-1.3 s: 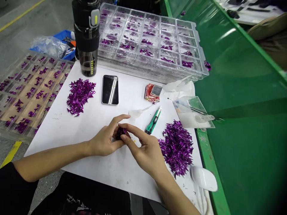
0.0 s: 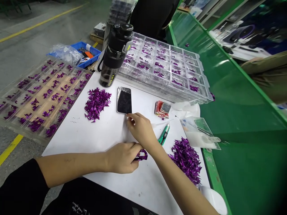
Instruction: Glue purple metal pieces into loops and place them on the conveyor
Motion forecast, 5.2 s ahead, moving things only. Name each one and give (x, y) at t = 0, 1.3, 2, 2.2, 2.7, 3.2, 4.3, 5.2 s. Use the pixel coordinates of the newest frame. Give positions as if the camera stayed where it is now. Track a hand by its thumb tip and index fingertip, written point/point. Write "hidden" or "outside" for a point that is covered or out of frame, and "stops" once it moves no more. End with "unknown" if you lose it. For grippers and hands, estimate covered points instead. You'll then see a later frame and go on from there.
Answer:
purple metal toy car shell: (140, 155) (139, 157) (136, 151) (136, 150) (136, 150) (136, 149) (135, 150) (133, 150)
thin metal needle: hidden hidden (185, 151) (158, 150) (159, 151) (156, 149) hidden hidden
left hand: (136, 161)/(142, 156) (137, 160)/(144, 156) (131, 154)/(138, 153) (131, 154)/(138, 152) (134, 155)/(138, 151) (136, 156)/(137, 150) (142, 157)/(138, 152) (143, 158)/(136, 149)
right hand: (130, 120)/(124, 116) (256, 169)/(254, 165) (231, 156)/(239, 155) (168, 147)/(177, 146) (173, 149)/(184, 148) (167, 149)/(178, 148) outside outside

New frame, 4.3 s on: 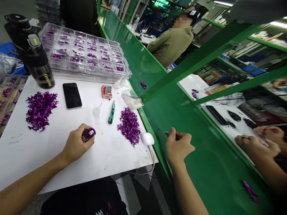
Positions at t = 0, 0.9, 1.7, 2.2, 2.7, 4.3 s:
purple metal toy car shell: (89, 134) (88, 135) (89, 135) (91, 136) (96, 141) (104, 152)
left hand: (94, 137)/(92, 134) (95, 137)/(91, 133) (94, 138)/(93, 135) (93, 139)/(92, 136) (96, 147)/(99, 141) (98, 154)/(102, 151)
right hand: (172, 128)/(174, 134) (170, 160)/(170, 161) (167, 92)/(169, 92) (161, 100)/(160, 114) (98, 125)/(102, 138) (120, 153)/(119, 147)

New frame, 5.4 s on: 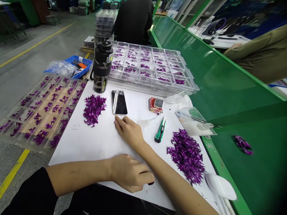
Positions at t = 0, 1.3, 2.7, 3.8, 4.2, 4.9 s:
left hand: (141, 178)/(146, 178) (142, 173)/(151, 172) (145, 178)/(153, 179) (145, 178)/(153, 179) (141, 177)/(154, 180) (143, 178)/(153, 182)
right hand: (116, 121)/(115, 117) outside/(187, 212) outside/(173, 212) outside (150, 147)/(153, 139) (162, 186)/(161, 176)

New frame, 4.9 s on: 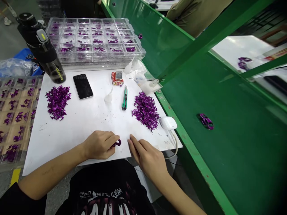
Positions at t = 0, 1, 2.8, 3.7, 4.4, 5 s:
purple metal toy car shell: (116, 143) (122, 141) (104, 119) (99, 115) stops
white plastic glue bottle: (109, 98) (109, 98) (109, 98) (137, 108) (129, 120) (114, 105)
left hand: (113, 143)/(120, 141) (122, 147)/(121, 134) (106, 114)/(109, 106) (105, 109)/(103, 106) (109, 114)/(103, 106) (107, 113)/(103, 106)
right hand: (130, 141)/(130, 135) (138, 158)/(138, 145) (110, 94)/(113, 90) (129, 97)/(138, 106) (121, 114)/(120, 121) unknown

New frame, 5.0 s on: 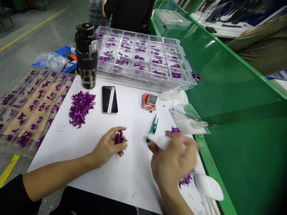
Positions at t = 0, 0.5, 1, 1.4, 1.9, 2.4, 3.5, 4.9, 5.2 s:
purple metal toy car shell: (119, 140) (121, 148) (121, 147) (122, 142) (121, 142) (118, 141) (127, 150) (118, 135) (118, 136)
white plastic glue bottle: (141, 135) (132, 121) (132, 121) (132, 121) (132, 121) (132, 121) (132, 121) (161, 167) (153, 153)
small purple metal piece: hidden hidden (169, 133) (131, 134) (125, 137) hidden hidden hidden hidden
left hand: (131, 145)/(125, 130) (134, 148)/(127, 137) (134, 148)/(127, 135) (127, 134)/(123, 128) (124, 131)/(123, 130) (123, 130)/(121, 131) (133, 160)/(135, 141) (131, 142)/(123, 128) (131, 142)/(123, 128)

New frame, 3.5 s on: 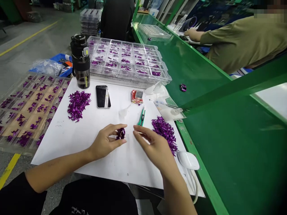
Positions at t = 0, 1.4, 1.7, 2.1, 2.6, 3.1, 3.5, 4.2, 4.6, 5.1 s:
purple metal toy car shell: (121, 134) (112, 123) (112, 123) (112, 123) (113, 126) (111, 130) (112, 132) (114, 131) (114, 129) (115, 128)
white plastic glue bottle: (123, 113) (147, 141) (141, 133) (135, 124) (129, 116) (127, 116) stops
small purple metal piece: hidden hidden hidden hidden hidden hidden (85, 114) (97, 109) (122, 128) (119, 127)
left hand: (126, 140)/(126, 126) (123, 125)/(117, 118) (123, 125)/(117, 118) (123, 126)/(117, 118) (121, 127)/(117, 119) (121, 134)/(113, 133) (121, 134)/(115, 133) (121, 132)/(118, 129) (122, 129)/(119, 121) (122, 133)/(120, 122)
right hand: (131, 131)/(131, 126) (135, 132)/(137, 142) unknown

